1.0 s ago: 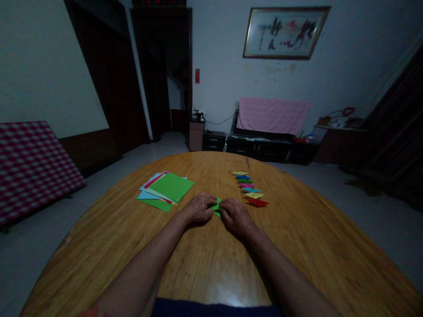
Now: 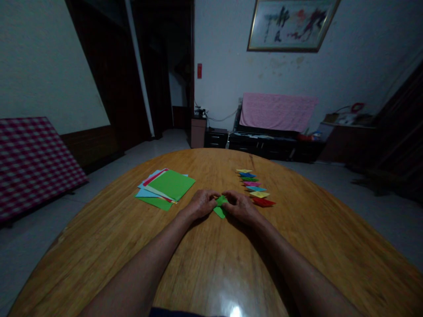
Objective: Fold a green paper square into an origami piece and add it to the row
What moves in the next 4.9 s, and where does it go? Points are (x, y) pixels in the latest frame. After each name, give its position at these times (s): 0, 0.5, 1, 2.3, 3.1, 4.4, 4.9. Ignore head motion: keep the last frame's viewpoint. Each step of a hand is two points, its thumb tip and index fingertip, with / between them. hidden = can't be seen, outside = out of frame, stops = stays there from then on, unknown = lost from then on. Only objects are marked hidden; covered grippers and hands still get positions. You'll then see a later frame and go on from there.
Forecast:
left hand: (216, 201)/(222, 198) (215, 203)/(220, 197) (214, 209)/(215, 211) (213, 205)/(211, 211) (216, 202)/(211, 208) stops
right hand: (225, 203)/(220, 197) (224, 206)/(220, 193) (226, 209)/(219, 199) (224, 208)/(220, 208) (223, 205)/(223, 199) (229, 205)/(226, 208) (227, 204)/(227, 209)

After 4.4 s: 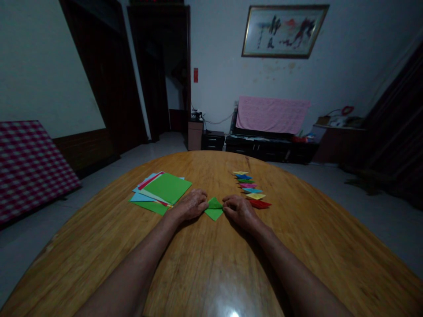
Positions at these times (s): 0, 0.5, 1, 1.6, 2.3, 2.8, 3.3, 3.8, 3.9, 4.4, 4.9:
folded green origami paper: (214, 209) (213, 210) (213, 210) (215, 209) (220, 202) (221, 199) (222, 200) (222, 200) (222, 199) (221, 202) (222, 203)
left hand: (208, 203)/(205, 209) (207, 203)/(206, 208) (207, 202)/(206, 206) (208, 206)/(206, 206) (219, 205)/(219, 193) (218, 197)/(216, 193) (215, 196)/(213, 196) (217, 197)/(215, 190) (219, 198)/(217, 191) (216, 195)/(215, 193) (218, 198)/(217, 190)
right hand: (226, 207)/(223, 211) (223, 207)/(223, 212) (222, 210)/(221, 208) (223, 208)/(221, 207) (222, 197)/(223, 199) (226, 193)/(226, 195) (224, 193)/(226, 195) (225, 192)/(228, 193) (226, 191)/(228, 192) (224, 193)/(227, 194) (223, 195)/(227, 195)

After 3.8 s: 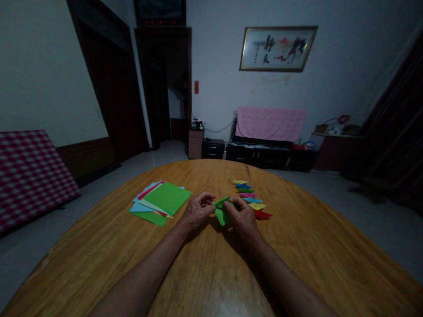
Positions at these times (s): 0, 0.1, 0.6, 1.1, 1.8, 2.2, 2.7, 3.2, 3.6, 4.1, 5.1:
left hand: (217, 208)/(215, 201) (218, 208)/(217, 201) (216, 205)/(215, 203) (218, 209)/(217, 201) (218, 210)/(218, 205) (221, 210)/(220, 205) (221, 211)/(219, 200) (217, 208)/(215, 214) stops

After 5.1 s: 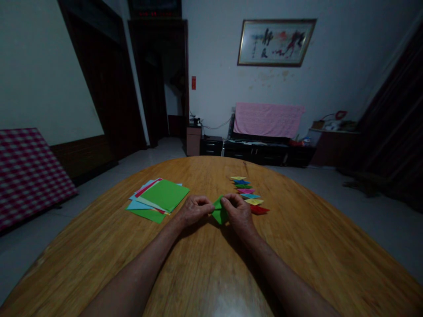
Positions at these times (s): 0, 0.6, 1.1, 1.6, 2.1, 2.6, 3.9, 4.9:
folded green origami paper: (219, 210) (215, 219) (215, 221) (214, 221) (215, 221) (216, 222) (214, 221) (213, 221)
left hand: (215, 207)/(212, 212) (212, 210)/(210, 214) (210, 212)/(209, 216) (211, 213)/(213, 213) (213, 215)/(214, 215) (215, 216)/(214, 214) (212, 216)/(213, 214) (209, 215)/(212, 213)
right hand: (222, 198)/(224, 200) (220, 209)/(217, 209) (220, 214)/(215, 213) (219, 213)/(215, 214) (221, 213)/(216, 212) (222, 213)/(216, 212) (225, 214)/(226, 222) (217, 214)/(220, 216)

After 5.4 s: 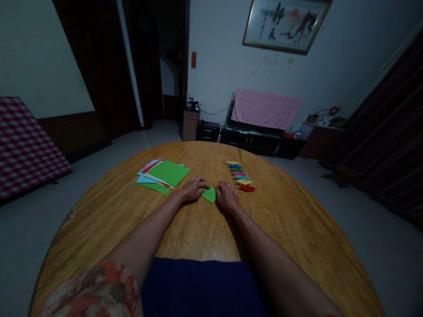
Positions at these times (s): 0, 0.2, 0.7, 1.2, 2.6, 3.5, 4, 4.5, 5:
folded green origami paper: (210, 195) (210, 195) (210, 195) (211, 194) (216, 183) (212, 191) (213, 188) stops
left hand: (204, 190)/(210, 189) (205, 190)/(210, 190) (207, 190)/(210, 188) (207, 191)/(208, 189) (211, 184)/(213, 182) (206, 192)/(205, 194) (211, 188)/(204, 192) stops

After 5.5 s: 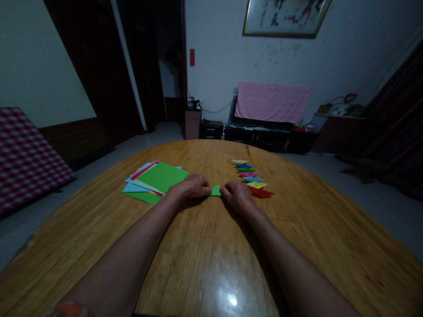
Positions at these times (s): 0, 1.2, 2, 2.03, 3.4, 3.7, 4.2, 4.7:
left hand: (210, 192)/(205, 197) (209, 191)/(204, 196) (209, 193)/(217, 196) (210, 193)/(217, 196) (214, 193)/(216, 194) (214, 193)/(216, 196) (218, 193)/(219, 195) (217, 193)/(219, 193)

